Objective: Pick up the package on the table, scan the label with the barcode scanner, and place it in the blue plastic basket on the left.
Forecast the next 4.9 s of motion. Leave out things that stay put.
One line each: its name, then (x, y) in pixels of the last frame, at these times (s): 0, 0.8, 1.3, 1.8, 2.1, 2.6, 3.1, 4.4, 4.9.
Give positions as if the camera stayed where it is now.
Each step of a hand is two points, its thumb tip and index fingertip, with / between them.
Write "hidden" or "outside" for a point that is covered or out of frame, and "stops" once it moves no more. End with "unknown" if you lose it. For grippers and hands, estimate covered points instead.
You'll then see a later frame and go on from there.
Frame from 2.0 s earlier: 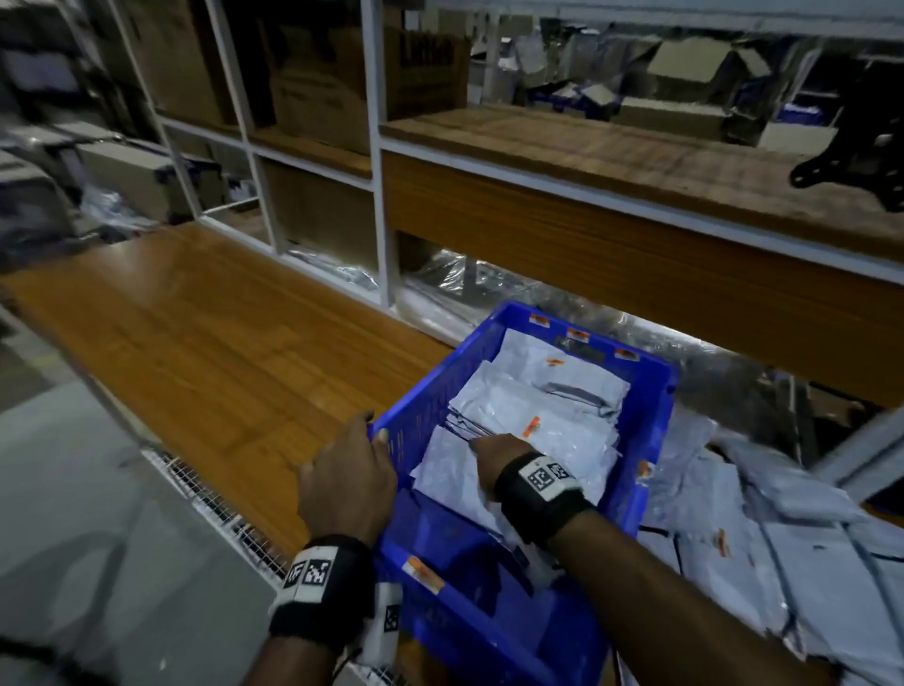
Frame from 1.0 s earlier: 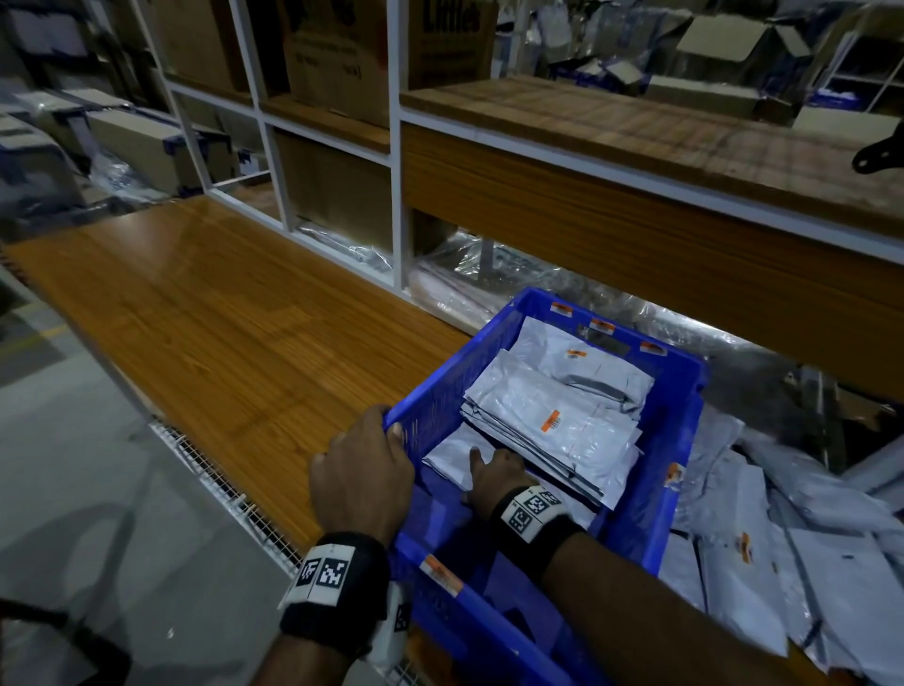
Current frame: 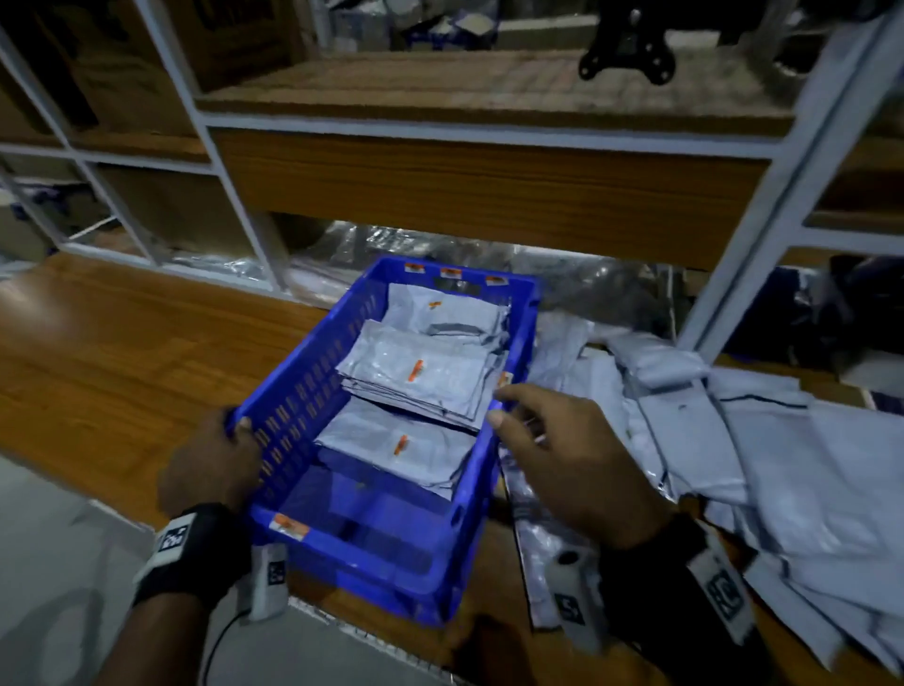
white package with orange label: (537, 545) (537, 503) (575, 528) outside outside outside outside outside outside
left hand: (249, 422)/(242, 420) (248, 420)/(242, 416) (297, 436)/(280, 405) (698, 628)/(692, 499) outside outside outside outside outside
right hand: (490, 410)/(488, 397) (520, 576)/(555, 556) (613, 560)/(593, 540) (788, 674)/(747, 621) outside outside outside outside outside

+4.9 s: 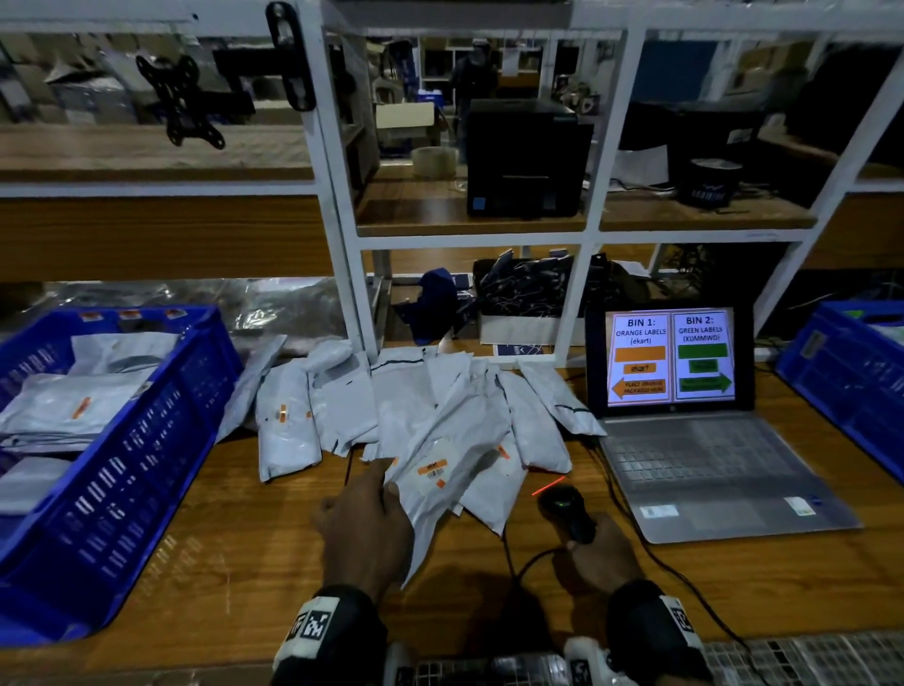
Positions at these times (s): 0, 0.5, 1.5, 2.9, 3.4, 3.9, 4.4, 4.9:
white package with orange label: (441, 467) (371, 472) outside (35, 478) (44, 489) (98, 484) outside (34, 476)
left hand: (389, 480)/(399, 461) (271, 479)/(309, 454) outside outside outside outside outside outside
right hand: (572, 549)/(573, 531) (392, 483)/(416, 404) outside outside outside (1, 543)/(51, 474) outside (173, 414)/(207, 409)

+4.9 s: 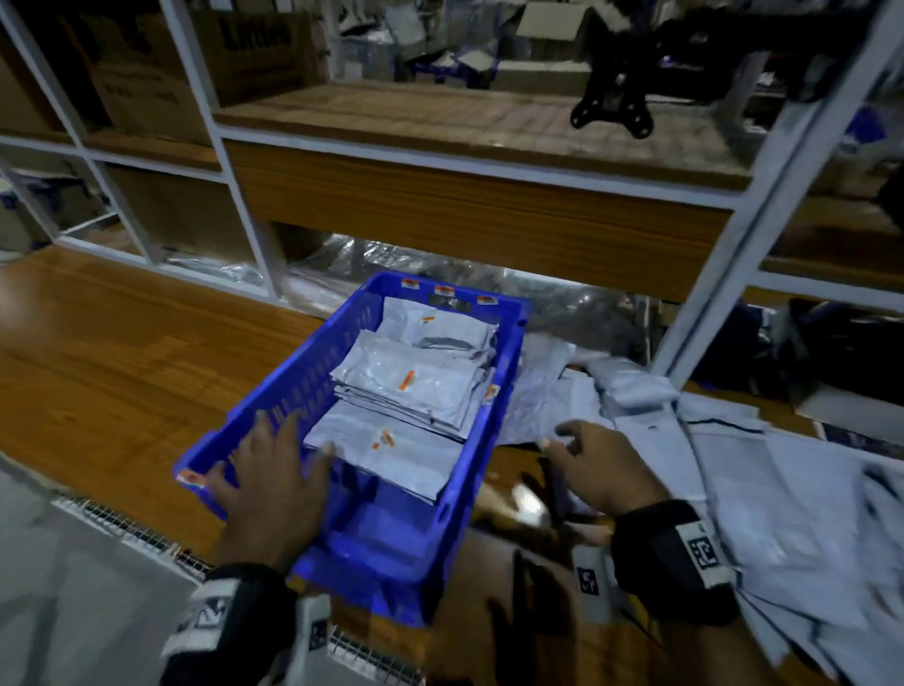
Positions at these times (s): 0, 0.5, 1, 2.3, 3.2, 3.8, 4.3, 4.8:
white package with orange label: (576, 403) (580, 443) (590, 488) (644, 558) outside outside outside outside
left hand: (324, 445)/(300, 425) (473, 483)/(438, 451) (480, 485)/(444, 457) (596, 548)/(562, 483) (871, 615)/(831, 578) outside/(879, 592) outside/(867, 596) outside/(875, 603)
right hand: (540, 441)/(555, 437) (566, 514)/(585, 493) (584, 561)/(598, 573) (758, 630)/(754, 616) outside outside outside outside

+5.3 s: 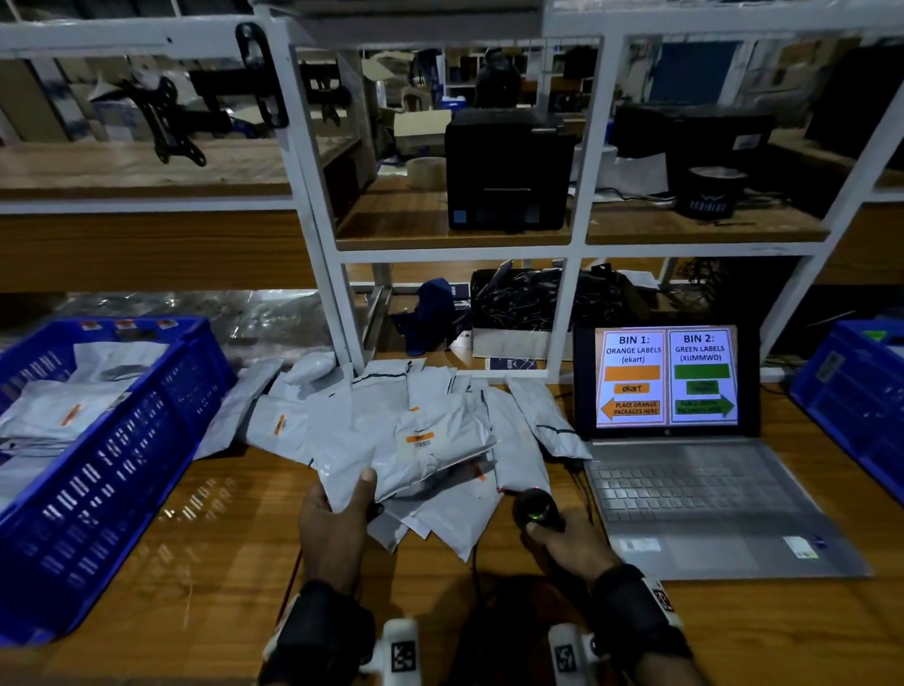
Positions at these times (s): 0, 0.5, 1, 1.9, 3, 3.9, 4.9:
white package with orange label: (407, 446) (285, 449) outside (9, 480) stops
white package with orange label and black stripe: (381, 392) (381, 392) (381, 392) (381, 392) (381, 392) (347, 426) (287, 518)
black handheld barcode scanner: (540, 521) (551, 538) stops
left hand: (366, 474)/(354, 464) (219, 465)/(216, 456) outside outside outside (125, 476)/(79, 433) (123, 480)/(76, 432)
right hand: (523, 527)/(532, 532) (355, 474)/(389, 415) outside (20, 491)/(47, 461) (227, 441)/(275, 425) (361, 409)/(364, 409) (284, 571)/(310, 556)

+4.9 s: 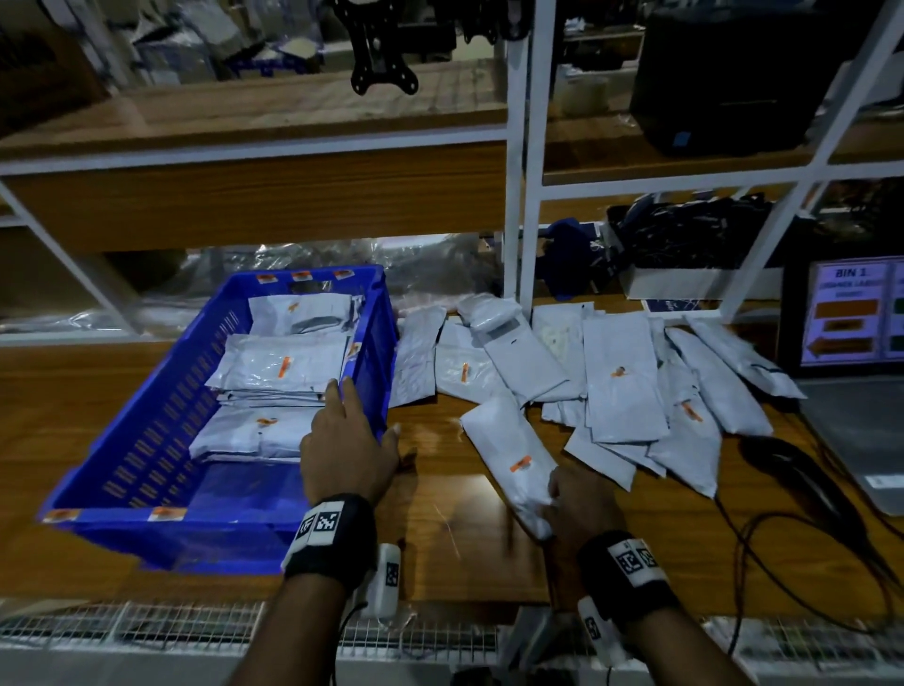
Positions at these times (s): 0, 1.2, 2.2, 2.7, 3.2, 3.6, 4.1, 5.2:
white package with orange label and black stripe: (511, 460) (606, 410) (704, 381) (715, 397) (713, 405) (712, 408) (690, 418) (254, 391)
black handheld barcode scanner: (798, 481) (798, 481) (853, 424) (852, 442) (845, 455) (841, 448) (810, 464) hidden
left hand: (400, 426)/(344, 381) (605, 410)/(596, 428) (728, 381)/(709, 409) (759, 404)/(725, 420) (747, 417)/(737, 441) (740, 415)/(729, 435) (713, 420)/(685, 420) (235, 398)/(241, 421)
right hand: (534, 508)/(553, 494) (689, 462)/(703, 444) (887, 413)/(888, 433) (890, 444)/(898, 456) (875, 455)/(884, 465) (867, 446)/(871, 456) (810, 478)/(807, 465) (295, 424)/(286, 362)

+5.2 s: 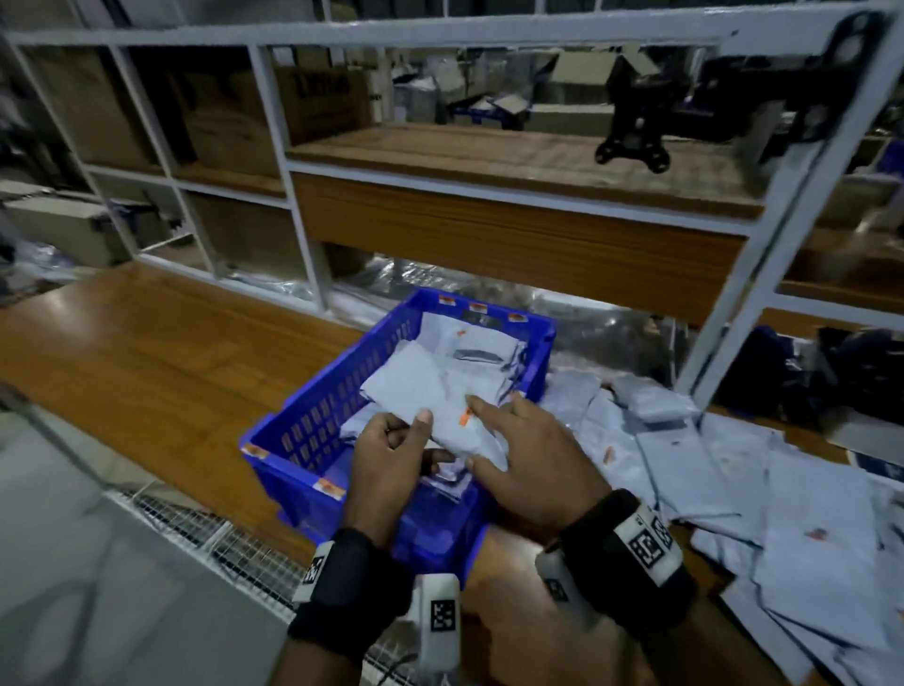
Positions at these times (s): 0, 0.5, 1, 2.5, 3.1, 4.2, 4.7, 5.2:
white package with orange label and black stripe: (435, 407) (402, 424) (398, 428) (386, 426) stops
white package with orange label: (682, 471) (682, 471) (682, 471) (682, 471) (722, 476) (806, 544) (848, 599) (900, 619)
left hand: (423, 410)/(418, 431) (311, 397)/(293, 393) (313, 401)/(300, 398) (530, 476)/(486, 425) (539, 472)/(493, 423) (739, 506)/(705, 477) (838, 527)/(802, 510) (888, 542)/(854, 525)
right hand: (472, 457)/(474, 393) (406, 424)/(411, 404) (422, 451)/(423, 436) (720, 510)/(742, 508) (727, 496)/(739, 504) outside outside outside

